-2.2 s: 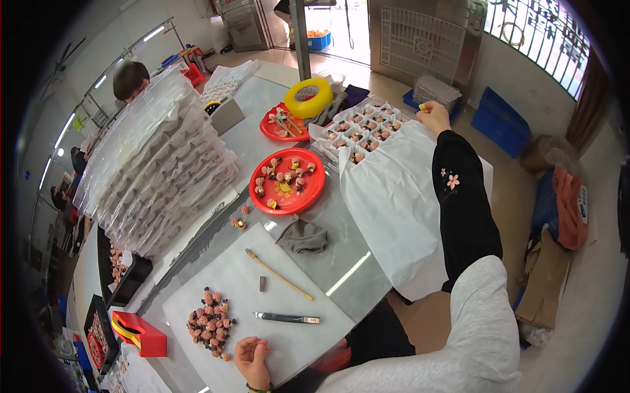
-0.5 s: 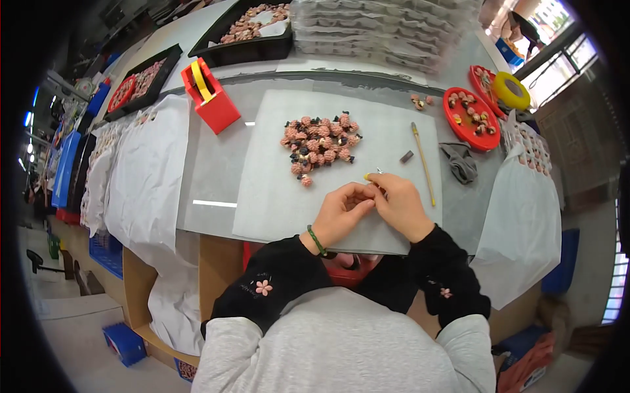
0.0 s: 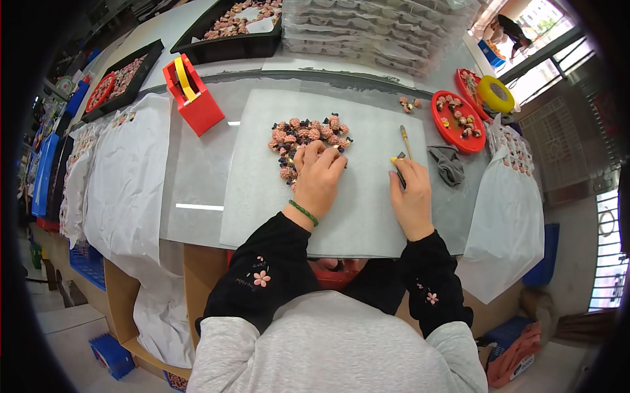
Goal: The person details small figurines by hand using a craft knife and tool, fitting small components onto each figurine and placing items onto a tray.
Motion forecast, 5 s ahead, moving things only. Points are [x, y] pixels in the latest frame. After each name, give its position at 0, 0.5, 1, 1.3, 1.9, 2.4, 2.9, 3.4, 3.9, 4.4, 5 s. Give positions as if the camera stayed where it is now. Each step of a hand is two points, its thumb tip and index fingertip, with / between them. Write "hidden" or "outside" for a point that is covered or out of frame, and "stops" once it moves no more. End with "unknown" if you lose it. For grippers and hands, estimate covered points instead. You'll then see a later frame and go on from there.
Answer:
black and silver craft knife: [401, 178] [413, 191] stops
small red and grey sanding piece: [401, 157] [401, 157] [401, 157] [401, 157] [401, 157] [401, 157] [401, 157] [401, 157] [401, 157] [389, 158] [372, 160]
pink and navy figurine: [320, 149] [360, 171] [362, 173] [360, 173] [361, 174] [362, 174] [361, 174] [361, 174] [362, 173] [360, 169] [360, 166]
left hand: [336, 169]/[344, 158] [354, 174]/[359, 159] [354, 175]/[359, 163] [354, 177]/[355, 157] [355, 180]/[356, 155] [354, 173]/[362, 160] [354, 179]/[360, 162] [354, 178]/[361, 162] [355, 177]/[360, 163] [356, 178]/[356, 164] [355, 173]/[358, 158]
right hand: [397, 174]/[398, 161] [373, 177]/[371, 165] [364, 184]/[379, 161] [365, 183]/[378, 160] [366, 182]/[379, 160] [367, 182]/[378, 160] [370, 181]/[378, 161] [369, 182]/[378, 162] [373, 181]/[379, 162] [404, 152]/[415, 150] [378, 164]/[383, 159]

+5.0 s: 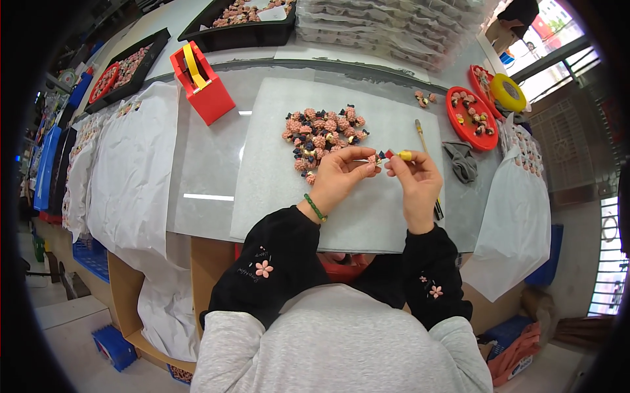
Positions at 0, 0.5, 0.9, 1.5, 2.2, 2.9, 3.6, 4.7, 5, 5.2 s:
small red and grey sanding piece: [389, 154] [384, 163] [382, 164] [381, 164] [381, 158] [363, 200] [368, 210] [380, 147] stops
pink and navy figurine: [377, 160] [378, 161] [376, 163] [375, 169] [376, 161] [361, 187] [369, 198] [373, 142] stops
left hand: [372, 167]/[374, 152] [373, 167]/[374, 154] [374, 170]/[374, 159] [373, 174]/[374, 165] [375, 163]/[375, 155] [356, 194]/[351, 181] [365, 207]/[363, 196] [371, 148]/[369, 140] stops
right hand: [396, 159]/[400, 154] [388, 168]/[390, 163] [386, 169]/[386, 163] stops

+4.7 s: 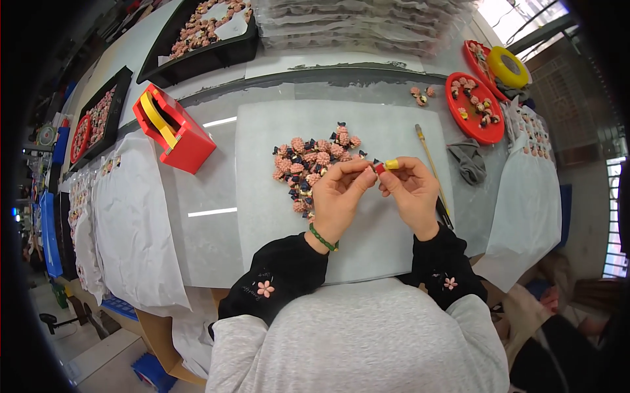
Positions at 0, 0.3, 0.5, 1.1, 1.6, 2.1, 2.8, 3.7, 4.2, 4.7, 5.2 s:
small red and grey sanding piece: [380, 169] [382, 169] [380, 171] [378, 173] [375, 178] [392, 165] [395, 161] [400, 155] [402, 152] [382, 187] [388, 190]
pink and navy figurine: [372, 168] [367, 161] [367, 162] [369, 168] [367, 163] [367, 164] [379, 177] [380, 194] [378, 190] stops
left hand: [370, 177]/[367, 166] [367, 178]/[366, 160] [368, 181]/[367, 164] [369, 183]/[368, 171] [365, 181]/[364, 169] [362, 178]/[364, 163] [376, 187]/[371, 158] [380, 183]/[382, 160] [379, 185]/[380, 164] [376, 187]/[372, 159] [374, 189]/[371, 160]
right hand: [381, 179]/[384, 166] [386, 176]/[386, 167] [386, 178]/[386, 171] [382, 180]/[383, 176] [381, 183]/[383, 180] [394, 173]/[397, 170] [399, 167]/[401, 155] unknown

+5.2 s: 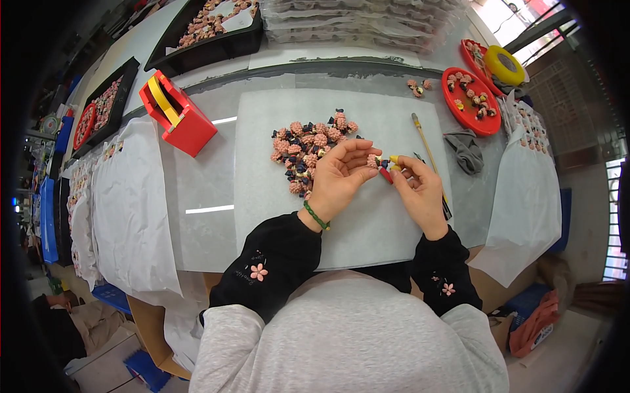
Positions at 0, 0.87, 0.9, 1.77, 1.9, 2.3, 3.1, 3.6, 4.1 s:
pink and navy figurine: [378, 162] [499, 151] [508, 150] [525, 155] [526, 155] stops
left hand: [374, 172]/[371, 143] [373, 184]/[378, 164] [373, 185]/[379, 165] [382, 195]/[386, 176] [383, 195]/[388, 177] [397, 205]/[400, 195] [371, 171]/[376, 177] [365, 157]/[365, 135] [370, 161]/[372, 144]
right hand: [394, 173]/[396, 160] [477, 156]/[479, 140] [490, 155]/[493, 143] [521, 155]/[524, 156] [522, 156]/[524, 157] [490, 139]/[491, 126] [367, 165]/[364, 152] [390, 157]/[390, 150] [385, 170]/[386, 157]

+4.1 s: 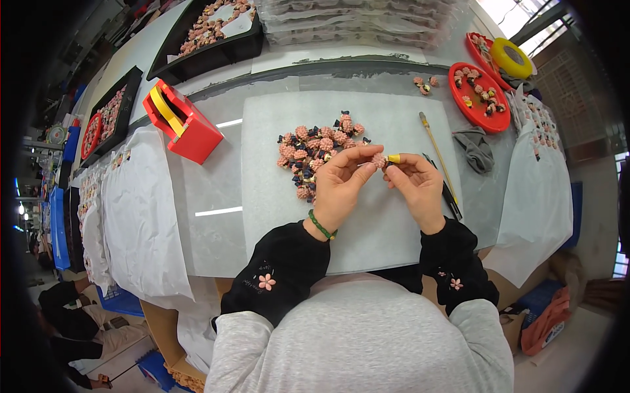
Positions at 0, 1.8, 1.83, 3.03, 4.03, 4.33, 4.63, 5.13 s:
black and silver craft knife: [449, 196] [449, 196] [449, 196] [449, 196] [435, 176] [429, 179] [424, 193] [423, 193]
left hand: [373, 165]/[376, 147] [379, 178]/[383, 154] [379, 179]/[383, 154] [381, 177]/[381, 154] [384, 173]/[385, 161] stops
right hand: [389, 173]/[390, 159] [392, 173]/[400, 151] [393, 173]/[400, 152] [404, 162]/[409, 146] [435, 178]/[436, 163] [424, 175]/[426, 161] [405, 175]/[410, 168] [402, 175]/[409, 169]

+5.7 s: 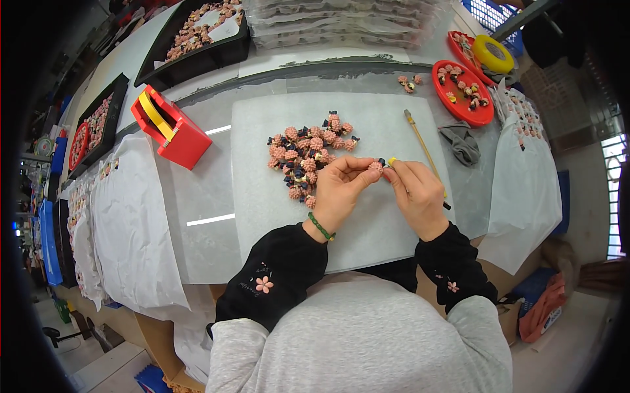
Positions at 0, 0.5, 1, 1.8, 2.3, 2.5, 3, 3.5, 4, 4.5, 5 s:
black and silver craft knife: [413, 185] [418, 183] [414, 185] [417, 180] [431, 181] stops
small red and grey sanding piece: [386, 178] [386, 178] [386, 178] [386, 178] [389, 170] [390, 168] [384, 162] [378, 160] [383, 148] [393, 155] [377, 161]
left hand: [374, 171]/[372, 162] [375, 171]/[373, 162] [377, 175]/[375, 163] [376, 173]/[374, 161] [369, 166]/[370, 158] [369, 164]/[371, 153] [376, 171]/[375, 159] [373, 168]/[373, 157] [379, 159]/[379, 153] [387, 165]/[387, 157] [367, 170]/[366, 161]
right hand: [390, 171]/[397, 165] [398, 167]/[404, 160] [391, 172]/[398, 164] [396, 168]/[401, 159] [391, 177]/[390, 166] [394, 173]/[395, 162] [389, 168]/[391, 159] [388, 163]/[388, 159] [391, 148]/[390, 142] [398, 154]/[403, 147] [381, 163]/[389, 158]

